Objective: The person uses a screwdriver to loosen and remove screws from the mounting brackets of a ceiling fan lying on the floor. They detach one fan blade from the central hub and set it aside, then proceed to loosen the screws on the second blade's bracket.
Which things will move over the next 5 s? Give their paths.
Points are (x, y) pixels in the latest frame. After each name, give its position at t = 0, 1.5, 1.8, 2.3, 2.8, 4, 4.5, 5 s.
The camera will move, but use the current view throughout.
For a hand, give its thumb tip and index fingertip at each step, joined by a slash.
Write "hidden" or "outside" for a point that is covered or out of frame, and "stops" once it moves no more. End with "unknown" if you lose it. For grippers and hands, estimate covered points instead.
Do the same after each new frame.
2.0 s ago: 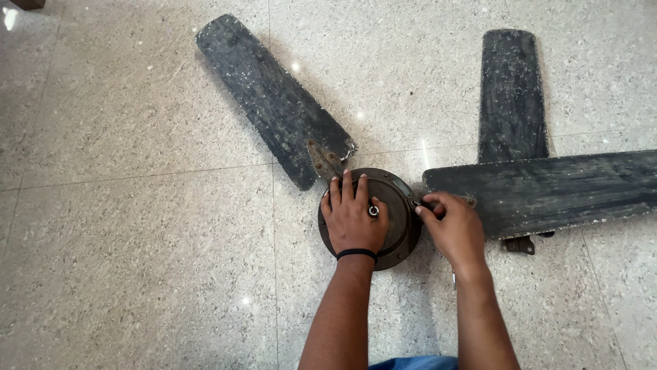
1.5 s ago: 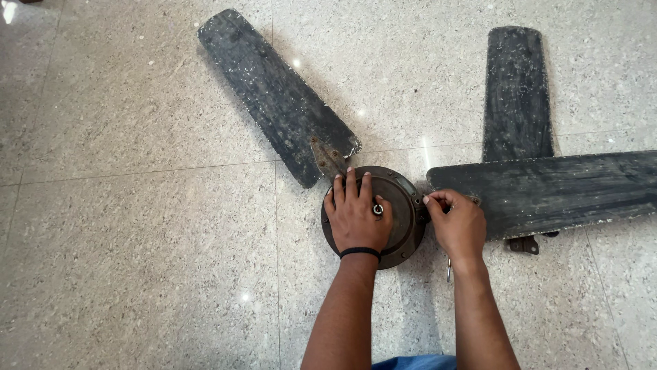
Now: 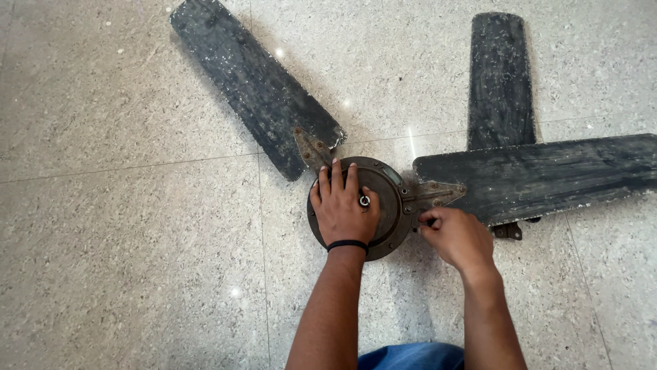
small dark screw: (415, 230) (411, 249) stops
left hand: (363, 189)/(350, 165) (363, 188)/(350, 164) (363, 187)/(350, 162) (363, 187)/(351, 162) (363, 187)/(351, 162) (361, 185)/(351, 162) (384, 189)/(352, 160) (395, 207)/(356, 162)
right hand: (423, 230)/(424, 223) (441, 198)/(437, 182) (437, 200)/(433, 186) (420, 192)/(425, 174) (431, 194)/(428, 174) (439, 194)/(451, 179) stops

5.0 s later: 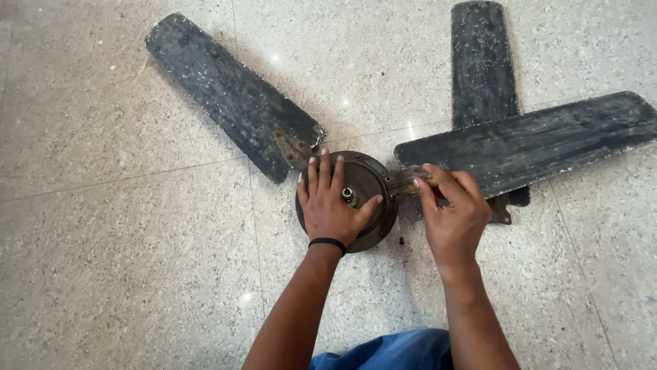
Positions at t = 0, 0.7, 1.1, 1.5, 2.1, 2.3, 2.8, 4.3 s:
yellow-handled screwdriver: (416, 185) (412, 186) (399, 190) (409, 190) (409, 200) (406, 200) (403, 197) (422, 199)
right hand: (417, 182)/(426, 166) (409, 183)/(419, 167) (401, 187)/(399, 169) (412, 190)/(420, 175) (414, 200)/(417, 200) (407, 199)/(412, 198) (404, 206)/(409, 195) (427, 203)/(432, 198)

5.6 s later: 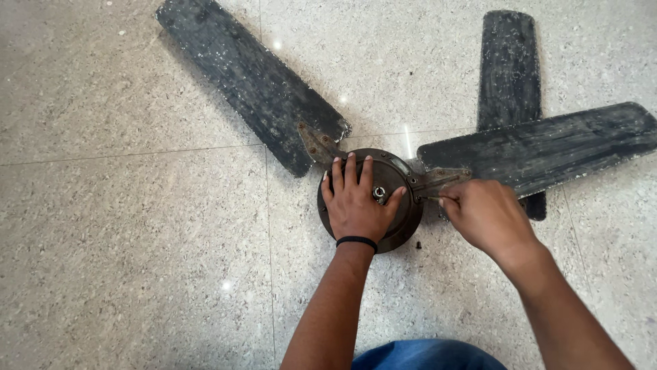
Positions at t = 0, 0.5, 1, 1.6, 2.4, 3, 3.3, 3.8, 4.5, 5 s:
right hand: (444, 203)/(444, 200) (447, 202)/(446, 206) (450, 209)/(448, 203) (460, 203)/(439, 193) (439, 203)/(448, 204) (451, 204)/(443, 198) (441, 200)/(445, 198) (460, 204)/(439, 196) (445, 206)/(442, 204) (457, 199)/(446, 189)

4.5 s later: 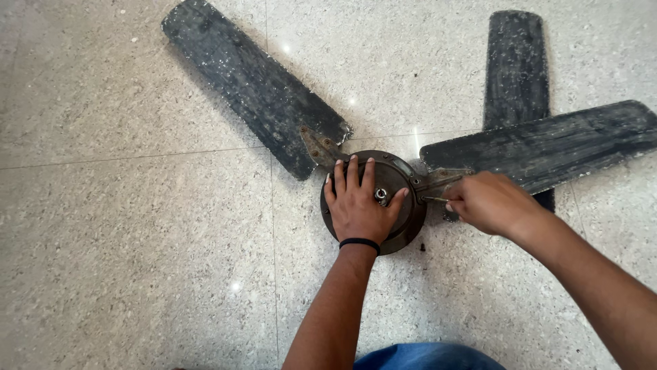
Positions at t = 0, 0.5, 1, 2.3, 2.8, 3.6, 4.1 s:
yellow-handled screwdriver: (441, 200) (431, 195) (455, 201) (458, 187) (452, 188) stops
right hand: (447, 207)/(445, 205) (460, 199)/(449, 190) (456, 210)/(461, 196) (459, 184)/(471, 170) (449, 186)/(456, 167) (442, 196)/(441, 167) (446, 186)/(459, 168)

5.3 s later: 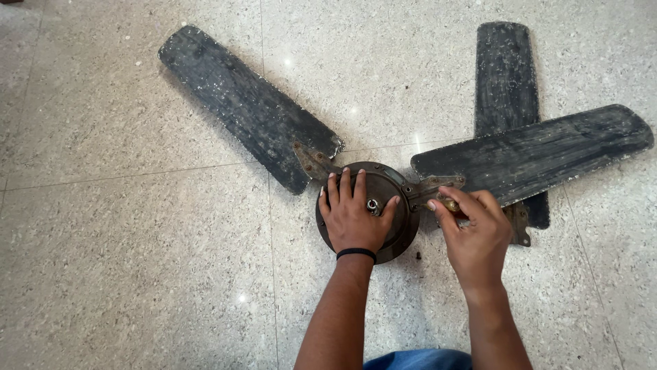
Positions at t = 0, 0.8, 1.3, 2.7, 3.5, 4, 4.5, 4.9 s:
right hand: (432, 207)/(443, 191) (443, 206)/(447, 205) (448, 216)/(450, 212) (448, 215)/(444, 205) (450, 207)/(454, 210) (443, 206)/(451, 215) (463, 213)/(441, 200) (449, 215)/(451, 209)

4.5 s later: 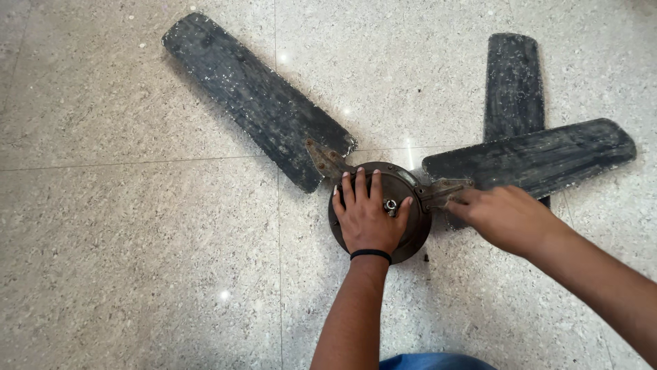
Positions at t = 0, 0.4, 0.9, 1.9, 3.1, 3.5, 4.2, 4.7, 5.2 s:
yellow-handled screwdriver: (441, 208) (449, 213) (446, 212) (439, 209) (460, 197) (460, 205) (462, 200) (456, 201) (454, 201)
right hand: (471, 217)/(449, 203) (457, 218)/(457, 213) (454, 210)/(458, 221) (452, 211)/(450, 211) (456, 196)/(479, 174) (463, 202)/(481, 180) (475, 197)/(485, 183) (468, 197)/(478, 185) (466, 195)/(472, 188)

